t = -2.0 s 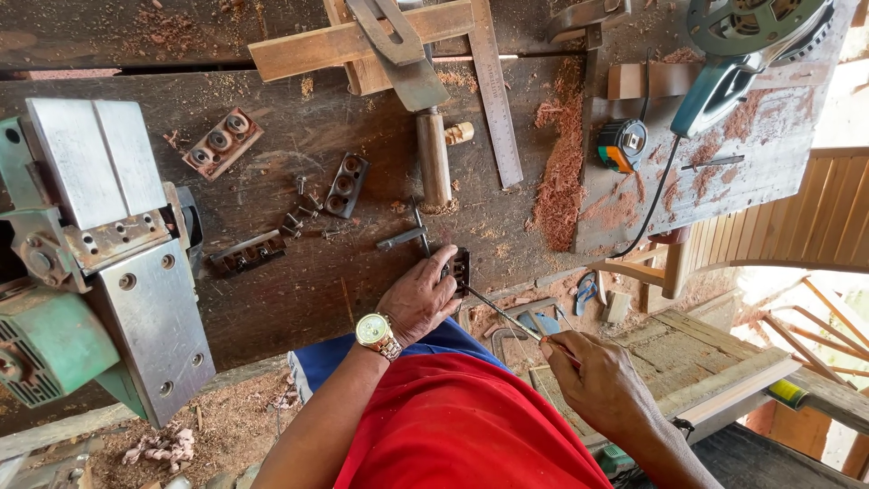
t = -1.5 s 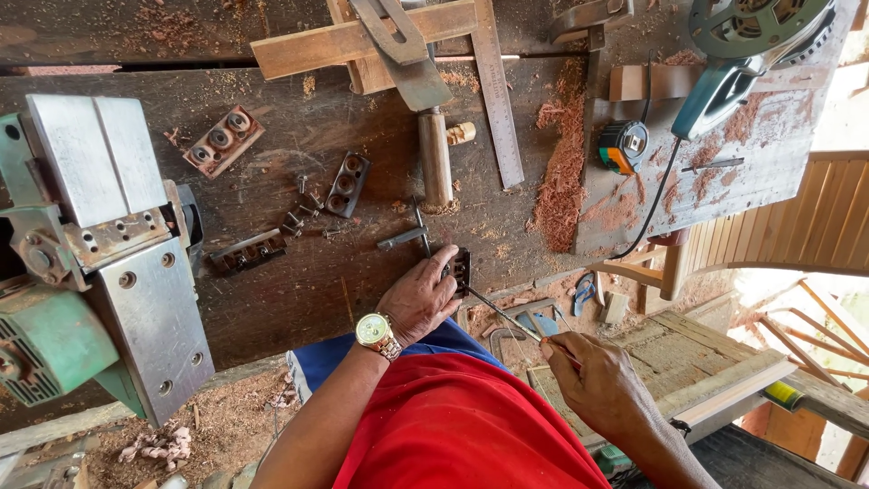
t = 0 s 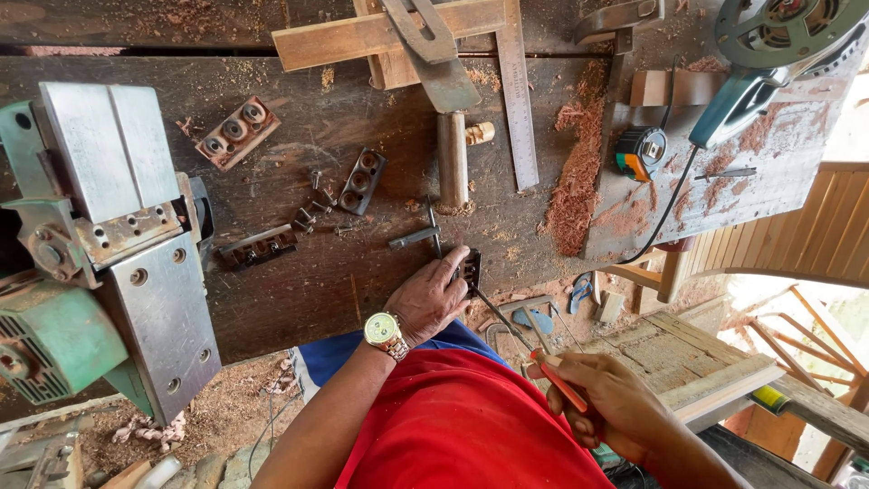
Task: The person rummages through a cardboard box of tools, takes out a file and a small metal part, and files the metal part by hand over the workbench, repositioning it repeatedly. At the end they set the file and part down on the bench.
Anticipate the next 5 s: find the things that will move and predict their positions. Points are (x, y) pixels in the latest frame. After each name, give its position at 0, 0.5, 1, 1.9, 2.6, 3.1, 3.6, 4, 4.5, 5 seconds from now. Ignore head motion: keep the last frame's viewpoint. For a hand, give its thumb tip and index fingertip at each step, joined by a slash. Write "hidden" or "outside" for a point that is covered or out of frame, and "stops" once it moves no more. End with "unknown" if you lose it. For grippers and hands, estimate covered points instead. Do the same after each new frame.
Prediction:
long screwdriver with red handle: (530, 350) (532, 347) (523, 350) (516, 318) (522, 274) (469, 247) (468, 244) (494, 245) (463, 274) (446, 330)
small dark metal blade holder: (468, 273) (473, 273) (469, 277) (458, 271) (450, 263) (451, 261) (446, 271) (434, 288) (446, 306) (451, 331)
left hand: (465, 305)/(458, 289) (468, 301)/(460, 290) (461, 302)/(453, 298) (456, 301)/(451, 286) (450, 293)/(445, 278) (459, 299)/(456, 283) (460, 287)/(446, 255) (440, 288)/(435, 271) (449, 309)/(447, 277) (455, 329)/(442, 275)
right hand: (557, 358)/(537, 375) (548, 355)/(536, 378) (540, 359)/(536, 386) (543, 345)/(533, 321) (520, 299)/(532, 284) (456, 280)/(461, 258) (460, 297)/(464, 263) (500, 286)/(499, 269) (469, 350)/(477, 265) (471, 367)/(457, 285)

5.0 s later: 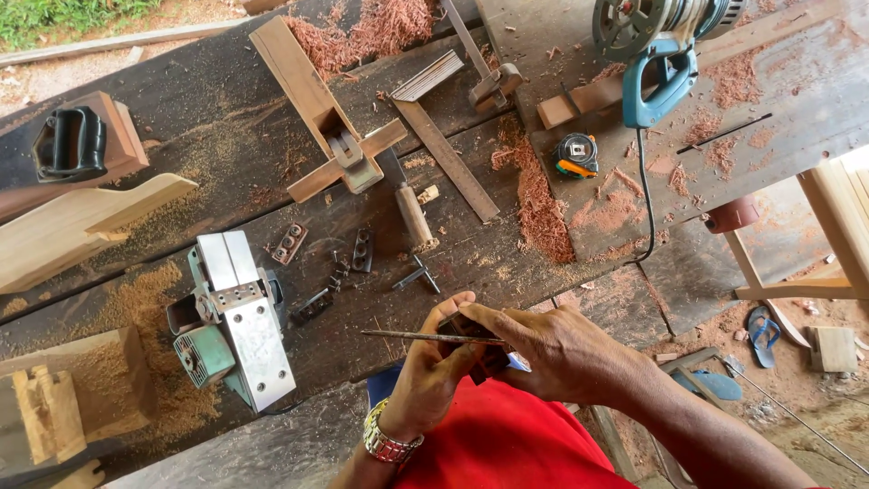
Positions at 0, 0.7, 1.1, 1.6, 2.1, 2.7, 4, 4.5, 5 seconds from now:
long screwdriver with red handle: (462, 340) (463, 338) (486, 306) (551, 302) (553, 371) (539, 375) (533, 379) (533, 381) (527, 376)
small dark metal blade holder: (471, 344) (465, 347) (452, 339) (425, 339) (408, 333) (399, 334) (401, 330) (401, 334) (390, 330)
left hand: (475, 342)/(469, 299) (472, 349)/(474, 315) (462, 344)/(458, 302) (442, 347)/(425, 300) (436, 340)/(415, 296) (426, 337)/(409, 299) (422, 334)/(408, 293) (422, 335)/(411, 298) (418, 332)/(403, 293)
right hand: (491, 377)/(466, 299) (483, 389)/(460, 303) (499, 386)/(492, 283) (550, 367)/(557, 299) (598, 403)/(578, 364) (583, 411)/(576, 384) (565, 413)/(572, 381) stops

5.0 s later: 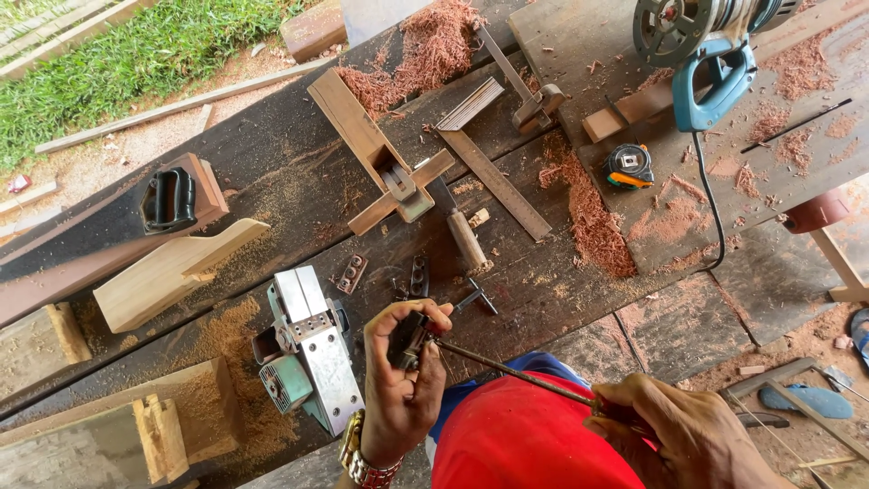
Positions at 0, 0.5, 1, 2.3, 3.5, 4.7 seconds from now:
long screwdriver with red handle: (557, 390) (549, 390) (546, 391) (549, 393) (583, 253) (565, 245)
small dark metal blade holder: (409, 341) (399, 339) (401, 340) (405, 350) (529, 345) (567, 288)
left hand: (437, 342)/(420, 304) (428, 338)/(406, 302) (428, 340)/(406, 304) (433, 344)/(410, 309) (534, 340)/(524, 321) (499, 319)/(491, 309)
right hand: (600, 427)/(606, 401) (592, 429)/(596, 402) (583, 433)/(594, 403) (581, 428)/(588, 398) (590, 269)/(596, 255) (578, 316)/(572, 268)

